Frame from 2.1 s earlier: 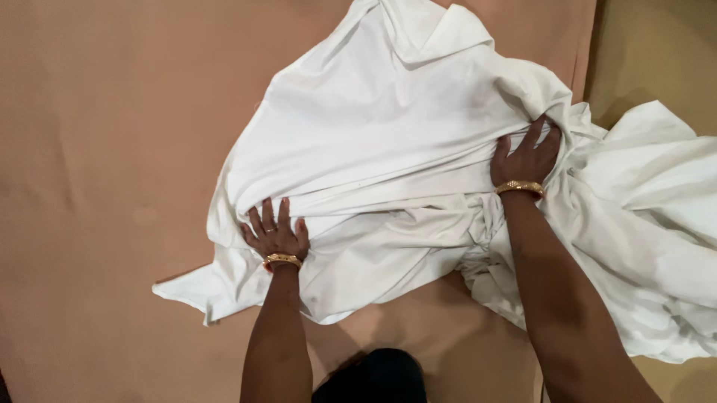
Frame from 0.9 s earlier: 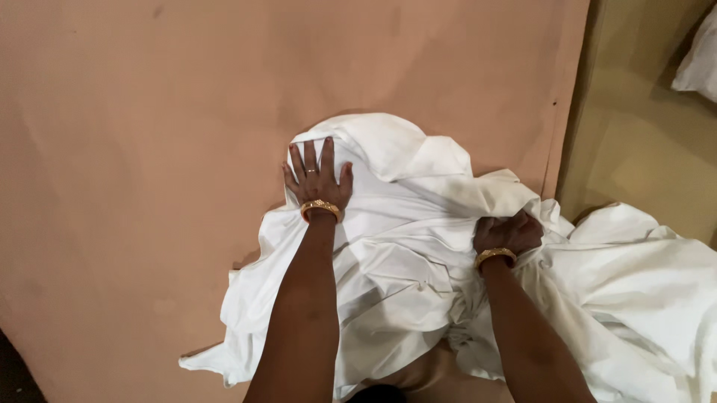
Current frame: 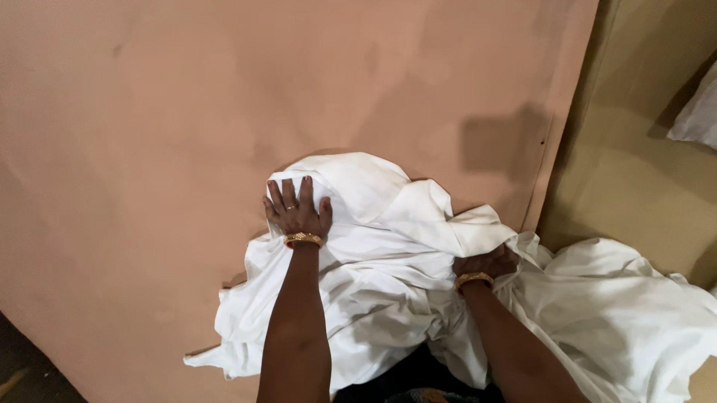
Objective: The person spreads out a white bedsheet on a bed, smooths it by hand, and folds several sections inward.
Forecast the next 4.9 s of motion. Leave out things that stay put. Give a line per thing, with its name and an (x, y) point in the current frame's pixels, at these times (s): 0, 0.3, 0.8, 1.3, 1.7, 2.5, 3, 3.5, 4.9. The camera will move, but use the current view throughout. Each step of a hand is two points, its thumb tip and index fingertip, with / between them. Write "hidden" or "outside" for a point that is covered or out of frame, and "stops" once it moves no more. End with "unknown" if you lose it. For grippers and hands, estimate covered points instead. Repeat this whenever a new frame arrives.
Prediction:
white bedsheet: (431, 285) (431, 287) (433, 296) (432, 311) (420, 313) (428, 315) (430, 303) (427, 304) (413, 284)
left hand: (327, 196)/(308, 178) (326, 193)/(307, 176) (326, 207)/(306, 186) (357, 264)/(330, 247) (358, 279)/(336, 265) (359, 271)/(347, 255) (356, 262)/(346, 249) (361, 280)/(323, 272) (358, 273)/(315, 260)
right hand: (458, 240)/(476, 229) (456, 240)/(472, 229) (463, 246)/(488, 239) (470, 257)/(497, 254) (475, 260)/(493, 259) (308, 333)/(300, 315) (457, 306)/(461, 294) (443, 257)/(469, 236) (422, 268)/(442, 255)

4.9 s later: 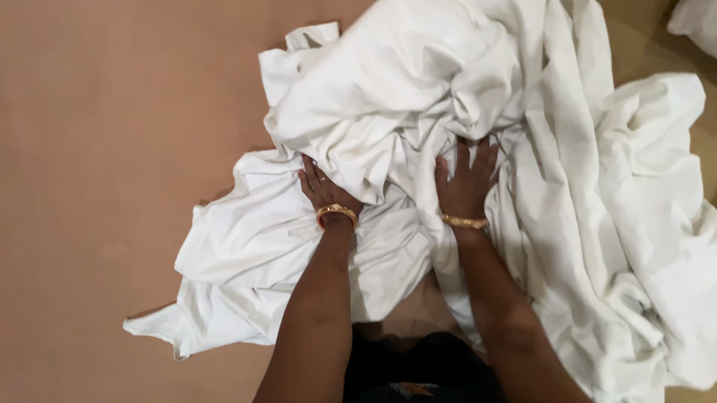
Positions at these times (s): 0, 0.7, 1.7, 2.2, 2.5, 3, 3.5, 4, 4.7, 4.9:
white bedsheet: (426, 185) (425, 184) (428, 180) (423, 175) (421, 175) (422, 169) (441, 165) (454, 166) (460, 188) (457, 180)
left hand: (362, 182)/(314, 164) (357, 174)/(319, 156) (405, 153)/(400, 145) (359, 136)/(336, 114) (355, 133)/(331, 110) (355, 136)/(330, 110) (355, 137)/(332, 113) (355, 136)/(332, 112) (356, 229)/(346, 197) (304, 267)/(281, 245)
right hand: (437, 160)/(461, 134) (449, 147)/(465, 136) (449, 147)/(468, 136) (449, 145)/(470, 134) (451, 142)/(464, 131) (473, 106)/(500, 85) (503, 140)/(547, 126) (384, 208)/(393, 178) stops

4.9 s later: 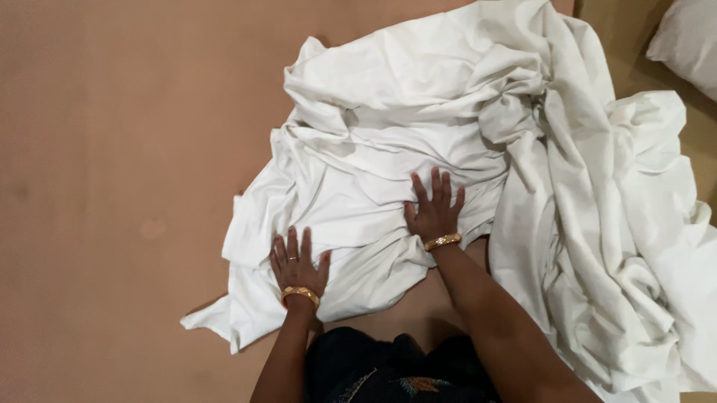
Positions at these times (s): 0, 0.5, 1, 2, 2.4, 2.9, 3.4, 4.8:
white bedsheet: (476, 174) (472, 169) (468, 184) (456, 220) (470, 225) (467, 234) (465, 243) (479, 233)
left hand: (332, 251)/(312, 228) (321, 252)/(302, 231) (322, 252)/(312, 237) (396, 298)/(388, 267) (241, 310)/(234, 284) (266, 271)/(270, 254) (347, 237)/(331, 215) (353, 170)/(335, 143)
right hand: (407, 202)/(416, 174) (408, 203)/(416, 177) (408, 202)/(416, 177) (431, 283)/(456, 242) (437, 285)/(444, 264) (442, 285)/(446, 270) (420, 295)/(425, 283) (430, 195)/(439, 173)

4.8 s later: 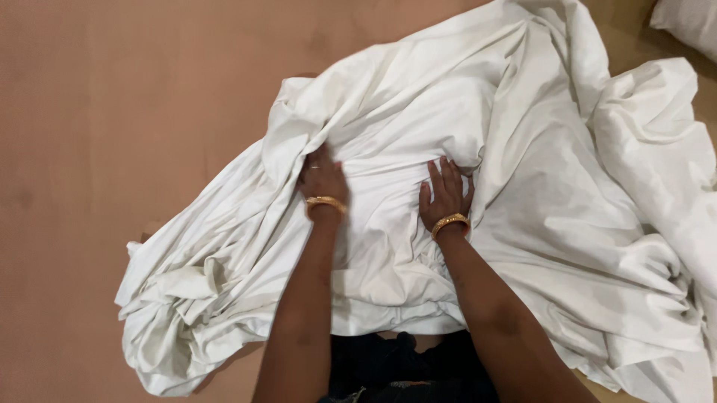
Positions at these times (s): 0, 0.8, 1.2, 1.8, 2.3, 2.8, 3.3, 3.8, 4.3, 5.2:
white bedsheet: (476, 218) (474, 214) (472, 213) (431, 197) (456, 201) (438, 216) (419, 219) (459, 225) (466, 220) (467, 224)
left hand: (350, 168)/(331, 144) (377, 211)/(354, 191) (370, 199)/(348, 181) (369, 202)/(349, 185) (369, 200)/(349, 182) (369, 206)/(352, 193) (370, 204)/(350, 185) (377, 208)/(339, 193) (375, 216)/(360, 204) (322, 162)/(316, 153)
right hand: (425, 185)/(432, 163) (424, 186)/(430, 164) (422, 186)/(430, 163) (424, 79)/(425, 74) (393, 172)/(398, 170) (368, 193)/(374, 187) (379, 115)/(383, 100) (402, 193)/(406, 187) stops

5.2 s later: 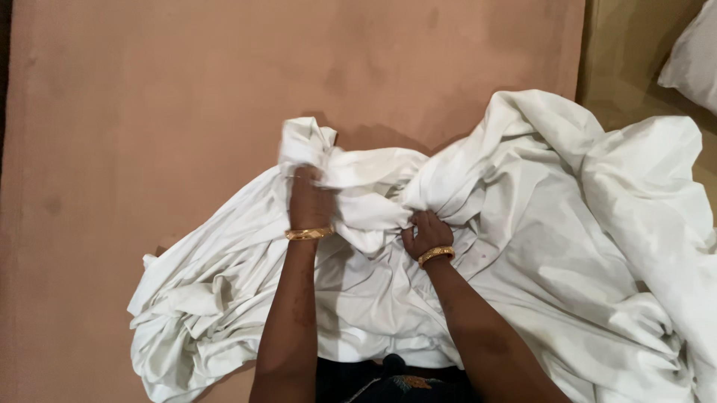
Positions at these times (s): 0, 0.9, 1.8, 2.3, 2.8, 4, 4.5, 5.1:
white bedsheet: (465, 263) (466, 257) (465, 257) (466, 243) (468, 227) (392, 223) (406, 229) (412, 233)
left hand: (329, 193)/(324, 184) (368, 172)/(369, 174) (383, 189)/(375, 179) (291, 80)/(291, 79) unknown
right hand: (409, 226)/(414, 221) (409, 227)/(415, 216) (408, 225)/(415, 213) (408, 223)/(413, 221) (410, 222)/(414, 218) (313, 82)/(329, 83) (446, 119)/(451, 116) (420, 162)/(420, 146)

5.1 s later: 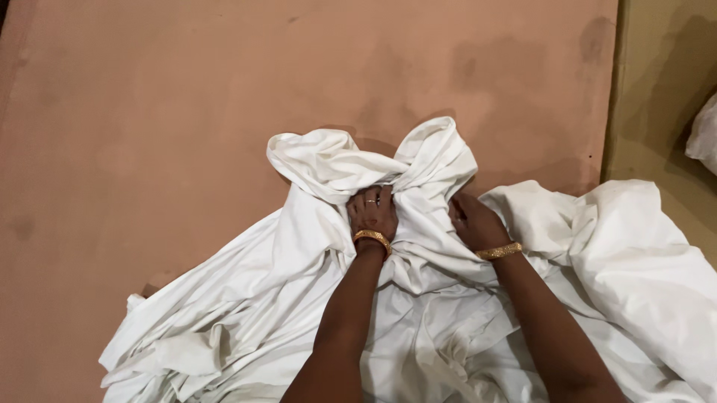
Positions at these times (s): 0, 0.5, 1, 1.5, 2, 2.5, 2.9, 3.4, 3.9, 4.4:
white bedsheet: (443, 291) (440, 284) (443, 286) (435, 283) (425, 276) (422, 280) (422, 256) (425, 259) (429, 264) (430, 237)
left hand: (390, 202)/(387, 187) (393, 199)/(391, 189) (394, 199)/(392, 187) (309, 157)/(309, 152) (306, 143)/(304, 141) stops
right hand: (454, 215)/(454, 198) (542, 163)/(556, 164) (445, 173)/(456, 160) (439, 165)/(445, 158) (452, 148)/(451, 144) (397, 223)/(398, 208) (495, 94)/(496, 86) (503, 179)/(522, 147) (494, 191)/(482, 173) (504, 131)/(519, 102)

